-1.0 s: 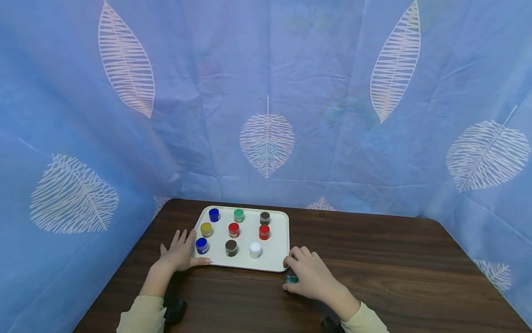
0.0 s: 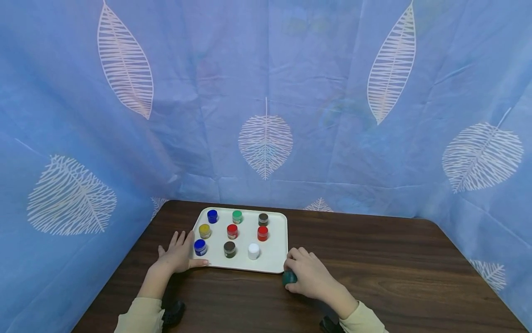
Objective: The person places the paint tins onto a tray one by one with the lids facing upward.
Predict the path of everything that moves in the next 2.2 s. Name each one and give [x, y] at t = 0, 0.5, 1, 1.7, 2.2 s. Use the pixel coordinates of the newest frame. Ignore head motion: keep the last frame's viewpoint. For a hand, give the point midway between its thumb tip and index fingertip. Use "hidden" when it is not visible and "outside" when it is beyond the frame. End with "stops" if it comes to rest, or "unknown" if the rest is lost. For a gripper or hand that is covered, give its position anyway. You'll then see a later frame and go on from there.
dark green paint tin: [289, 277] [287, 267] [281, 255] stops
right hand: [291, 280] [291, 268] [285, 255] stops

